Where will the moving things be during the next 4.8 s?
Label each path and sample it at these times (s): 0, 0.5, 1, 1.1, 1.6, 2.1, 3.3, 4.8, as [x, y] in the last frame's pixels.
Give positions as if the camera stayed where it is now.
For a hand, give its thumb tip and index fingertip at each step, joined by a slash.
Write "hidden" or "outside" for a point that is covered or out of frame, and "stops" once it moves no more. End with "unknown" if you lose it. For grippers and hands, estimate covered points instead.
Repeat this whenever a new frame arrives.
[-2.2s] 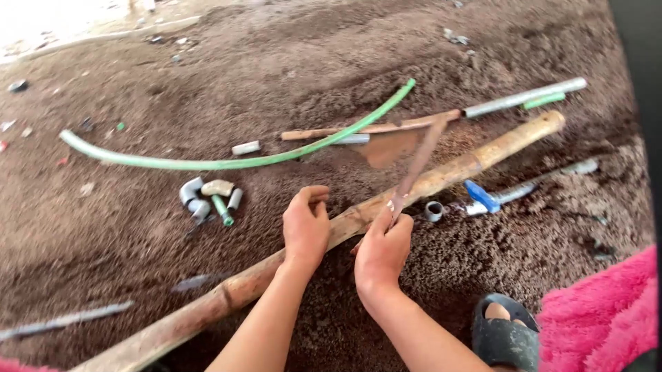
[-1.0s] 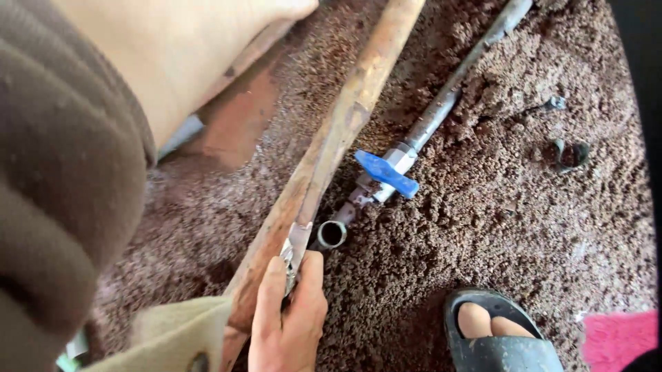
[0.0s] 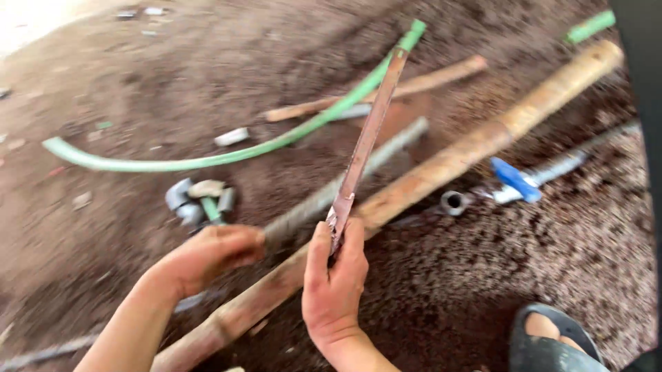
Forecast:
rusty hacksaw blade: [368, 139] [311, 229] [306, 243] [300, 241] [313, 237] [307, 239] [317, 224] [333, 227]
long gray PVC pipe: [336, 189] [293, 256] [293, 256] [293, 256] [275, 262] [279, 259] [284, 257] [284, 257]
left hand: [254, 239]/[265, 242] [207, 274]/[205, 267] [286, 252]/[283, 252] [283, 245]/[276, 253] [290, 252]/[275, 258] [296, 254]/[282, 259] [312, 259]/[295, 236] [314, 270]/[296, 237]
right hand: [321, 232]/[322, 237] [309, 279]/[311, 289] [306, 281]/[311, 293] [302, 283]/[308, 295] [312, 277]/[314, 287] [308, 279]/[310, 289] [316, 266]/[315, 277] [329, 269]/[328, 279]

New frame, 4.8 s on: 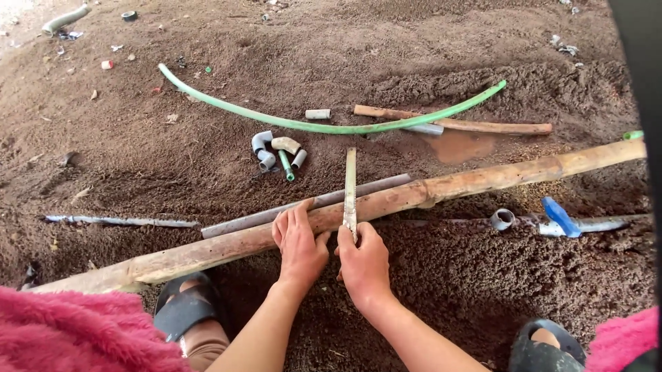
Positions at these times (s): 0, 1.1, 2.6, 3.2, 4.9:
rusty hacksaw blade: [351, 192] [341, 201] [288, 190] [114, 241] [133, 202]
left hand: [325, 236]/[310, 203] [297, 206]/[304, 205] [300, 204]/[309, 198] [138, 264]/[128, 266] [111, 220]/[108, 212]
right hand: [344, 231]/[341, 242] [345, 249]/[342, 261] [312, 237]/[305, 252] [331, 240]/[329, 216] [321, 257]/[306, 260]

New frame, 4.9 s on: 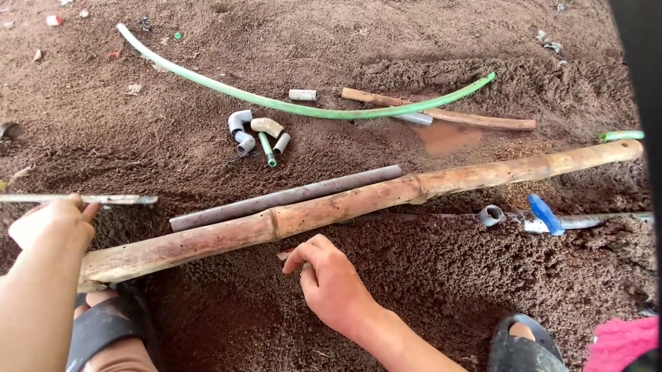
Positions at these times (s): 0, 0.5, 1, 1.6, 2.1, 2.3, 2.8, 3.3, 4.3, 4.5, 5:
rusty hacksaw blade: [72, 198] [72, 175] [306, 142] [327, 187] [355, 198] [367, 183] [362, 184] [354, 190] [329, 209] [327, 212] [341, 199]
long gray PVC pipe: [288, 196] [288, 196] [288, 196] [283, 201] [276, 191] [270, 195] [280, 205] [276, 206] [273, 226] [270, 226] [283, 223]
left hand: [42, 221]/[38, 211] [84, 178]/[78, 181] [317, 168]/[309, 167] [251, 210]/[251, 199] [260, 202]/[251, 188] [252, 197]/[252, 193] [269, 233]/[262, 209] [283, 217]/[282, 210] [279, 223]/[284, 220] [278, 222]/[279, 218] [291, 227]/[296, 223]
right hand: [308, 272]/[291, 276] [313, 266]/[291, 265] [331, 216]/[323, 214] [330, 245]/[321, 256] [347, 249]/[343, 256] [354, 240]/[349, 245] [362, 242]/[354, 252] [345, 266]/[336, 272] [346, 272]/[352, 282] [354, 278]/[358, 287] [358, 264]/[359, 258]

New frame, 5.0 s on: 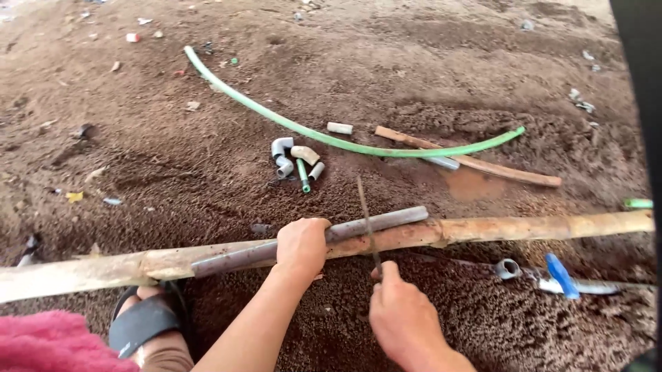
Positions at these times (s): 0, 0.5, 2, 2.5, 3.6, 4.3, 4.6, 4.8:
rusty hacksaw blade: [369, 224] [360, 236] [361, 244] [364, 242] [395, 190] [375, 252] [366, 240] [369, 237]
long gray PVC pipe: [312, 239] [330, 239] [330, 246] [329, 242] [327, 239] [324, 241] stops
left hand: [318, 243]/[323, 240] [337, 248]/[339, 238] [314, 262]/[322, 240] [320, 260]/[319, 237] [318, 251]/[315, 236] [312, 247]/[312, 236] [312, 244]/[313, 236] [314, 252]/[312, 238]
right hand: [380, 286]/[380, 281] [377, 300]/[378, 296] [384, 313]/[387, 311] [388, 313]/[388, 313] [389, 281]/[373, 268] [395, 313]/[399, 320] [388, 293]/[386, 308] [389, 293]/[387, 307]

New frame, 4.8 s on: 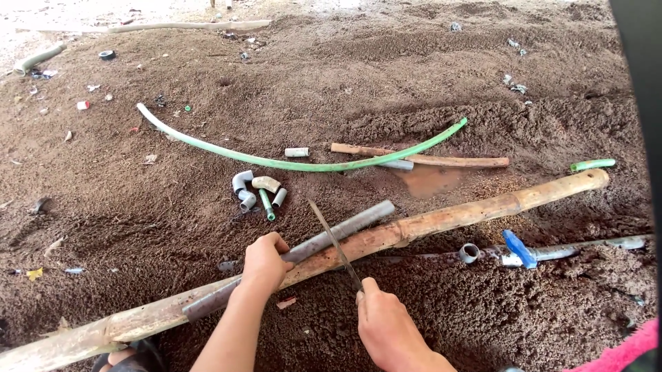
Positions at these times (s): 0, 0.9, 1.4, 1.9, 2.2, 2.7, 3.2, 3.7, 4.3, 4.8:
rusty hacksaw blade: [336, 245] [332, 249] [331, 249] [327, 243] [332, 256] [335, 260] [331, 250] [331, 252] [345, 252] [349, 245]
long gray PVC pipe: [292, 257] [303, 260] [301, 263] [300, 257] [304, 258] [301, 256] [304, 252] [304, 253] [302, 255] [299, 255]
left hand: [290, 268]/[286, 255] [312, 267]/[309, 245] [310, 271]/[301, 237] [317, 261]/[306, 250] [308, 266]/[306, 262] [308, 262]/[302, 254] [312, 259]/[305, 250] [313, 260]/[298, 253] [313, 263]/[306, 257] [312, 262]/[304, 254]
right hand: [361, 296]/[362, 310] [356, 295]/[358, 315] [357, 293]/[364, 321] [367, 305]/[365, 304] [382, 330]/[373, 313] [375, 323]/[372, 317] [363, 312]/[363, 304] [366, 309]/[366, 305] [377, 316]/[379, 308] [373, 299]/[371, 301]

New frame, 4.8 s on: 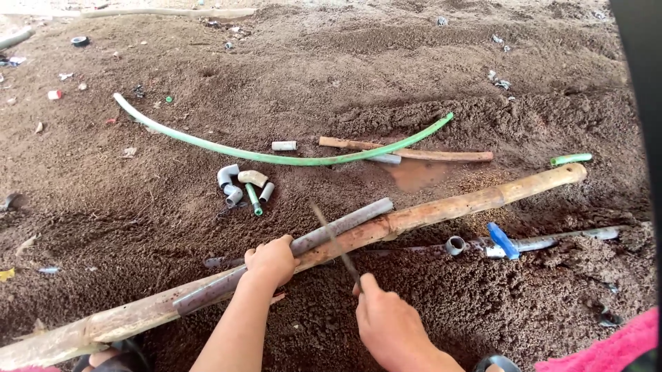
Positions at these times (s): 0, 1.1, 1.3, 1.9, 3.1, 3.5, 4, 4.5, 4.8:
rusty hacksaw blade: [336, 243] [347, 233] [346, 243] [341, 245] [328, 264] [327, 264] [324, 257] [340, 225] [328, 247]
long gray PVC pipe: [286, 253] [257, 264] [243, 271] stops
right hand: [361, 298]/[358, 299] [364, 287]/[362, 288] [368, 299]/[366, 298] [368, 308]/[364, 306] [339, 328]/[346, 311] [339, 330]/[346, 312] [344, 316]/[349, 305] [359, 284]/[355, 287] [356, 301]/[353, 306]

